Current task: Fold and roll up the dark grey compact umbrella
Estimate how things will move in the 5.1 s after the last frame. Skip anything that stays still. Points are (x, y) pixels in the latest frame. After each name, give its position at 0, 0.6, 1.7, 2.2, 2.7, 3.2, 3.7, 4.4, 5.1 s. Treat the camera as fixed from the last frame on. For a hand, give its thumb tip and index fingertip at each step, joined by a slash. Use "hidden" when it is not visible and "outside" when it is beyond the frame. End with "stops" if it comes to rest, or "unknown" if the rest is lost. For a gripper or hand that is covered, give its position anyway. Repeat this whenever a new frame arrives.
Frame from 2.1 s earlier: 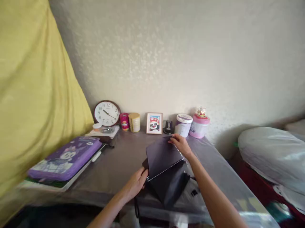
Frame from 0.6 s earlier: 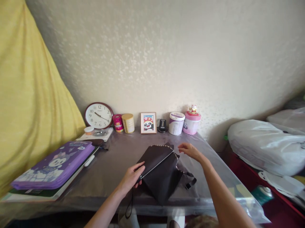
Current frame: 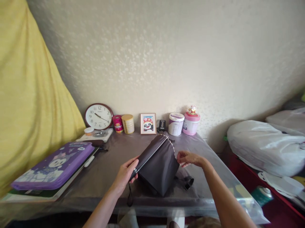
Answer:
dark grey compact umbrella: (156, 162) (154, 161) (159, 165) (158, 171) (159, 169) (149, 156) (147, 156) (146, 156) (150, 160)
left hand: (138, 159)/(140, 157) (135, 159)/(136, 157) (143, 165)/(145, 162) (143, 166)/(139, 155) (139, 162)/(141, 160) (127, 155)/(131, 153) (126, 155)/(130, 152) (124, 155)/(128, 152) (136, 159)/(139, 162)
right hand: (179, 163)/(178, 160) (183, 162)/(176, 156) (163, 133)/(165, 134) (159, 146)/(156, 145) (174, 135)/(172, 138) (173, 152)/(173, 156) (171, 160)/(171, 157) (168, 155)/(166, 153) (168, 133)/(165, 133)

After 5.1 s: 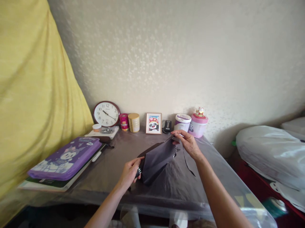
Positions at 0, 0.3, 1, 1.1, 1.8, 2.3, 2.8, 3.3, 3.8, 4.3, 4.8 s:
dark grey compact umbrella: (157, 160) (160, 160) (163, 166) (163, 166) (159, 164) (154, 157) (154, 157) (152, 158) (157, 162) (161, 160) (154, 167)
left hand: (142, 158)/(146, 161) (144, 161)/(144, 178) (149, 168)/(144, 156) (149, 167)/(143, 155) (139, 160)/(143, 157) (133, 154)/(139, 152) (132, 154)/(136, 152) (137, 157)/(140, 156) (143, 160)/(146, 162) (150, 167)/(151, 169) (143, 162)/(140, 154)
right hand: (176, 134)/(173, 134) (169, 135)/(168, 138) (171, 137)/(172, 135) (174, 138)/(175, 135) (184, 136)/(181, 138) (173, 162)/(169, 157) (178, 161)/(179, 159) (178, 145)/(173, 141) (172, 140)/(172, 139) (167, 140)/(167, 140) (165, 160)/(157, 148)

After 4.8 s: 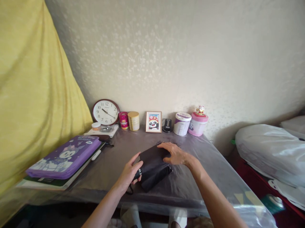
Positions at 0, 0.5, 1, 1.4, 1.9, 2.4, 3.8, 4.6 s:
dark grey compact umbrella: (154, 165) (153, 167) (155, 164) (153, 153) (154, 149) (154, 151) (161, 163) (158, 168)
left hand: (144, 160)/(140, 153) (142, 159)/(142, 153) (145, 170)/(144, 155) (140, 162)/(139, 152) (143, 160)/(140, 152) (143, 159)/(140, 152) (147, 161)/(145, 153) (147, 161)/(148, 161)
right hand: (165, 159)/(158, 147) (167, 153)/(161, 149) (167, 150)/(159, 145) (177, 140)/(176, 133) (169, 156)/(173, 157) (175, 156)/(174, 154) (171, 145)/(167, 140) (168, 165)/(163, 152)

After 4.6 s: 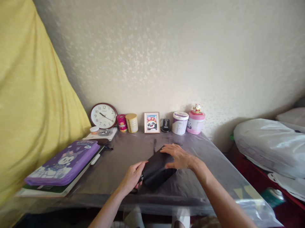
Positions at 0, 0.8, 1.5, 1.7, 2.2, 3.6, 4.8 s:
dark grey compact umbrella: (157, 168) (158, 170) (154, 157) (153, 156) (153, 155) (156, 165) (156, 170)
left hand: (145, 162)/(147, 162) (149, 175)/(145, 166) (142, 165)/(140, 159) (142, 164)/(140, 157) (141, 163)/(139, 158) (144, 161)/(142, 154) (146, 166)/(149, 166)
right hand: (167, 165)/(161, 152) (166, 157)/(162, 153) (176, 151)/(175, 150) (171, 158)/(173, 160) (171, 158)/(175, 156) (160, 147)/(159, 146) (162, 155)/(156, 154)

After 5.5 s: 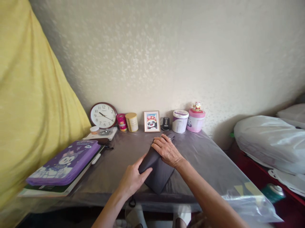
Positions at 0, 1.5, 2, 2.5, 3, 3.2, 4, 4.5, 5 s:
dark grey compact umbrella: (157, 165) (149, 151) (154, 161) (155, 162) (155, 161) (158, 162) (162, 167) (152, 155) (151, 154)
left hand: (150, 167)/(147, 155) (135, 153)/(133, 148) (143, 156)/(143, 152) (140, 157)/(147, 159) (146, 160)/(148, 169) (146, 161)/(150, 163) (148, 164)/(150, 157) (137, 159)/(139, 152) (135, 159)/(137, 151)
right hand: (158, 149)/(151, 147) (171, 144)/(172, 144) (162, 139)/(163, 140) (156, 143)/(155, 144) (162, 142)/(158, 138) (164, 141)/(164, 140) (169, 136)/(169, 137) (172, 154)/(172, 155) (169, 157)/(170, 154)

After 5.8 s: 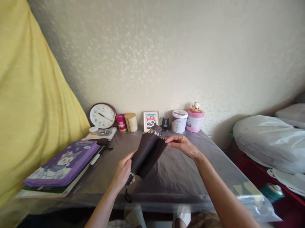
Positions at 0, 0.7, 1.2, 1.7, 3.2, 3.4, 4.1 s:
dark grey compact umbrella: (148, 153) (151, 161) (150, 160) (154, 159) (149, 153) (149, 153) (149, 158)
left hand: (133, 159)/(135, 151) (141, 163)/(145, 155) (146, 162)/(142, 152) (141, 159)/(140, 151) (134, 156)/(134, 151) (136, 157)/(137, 151) (148, 163)/(145, 154)
right hand: (169, 145)/(167, 142) (159, 137)/(159, 138) (158, 138)/(157, 138) (169, 133)/(166, 131) (170, 146)/(169, 145) (168, 142)/(167, 140) (159, 138)/(159, 136)

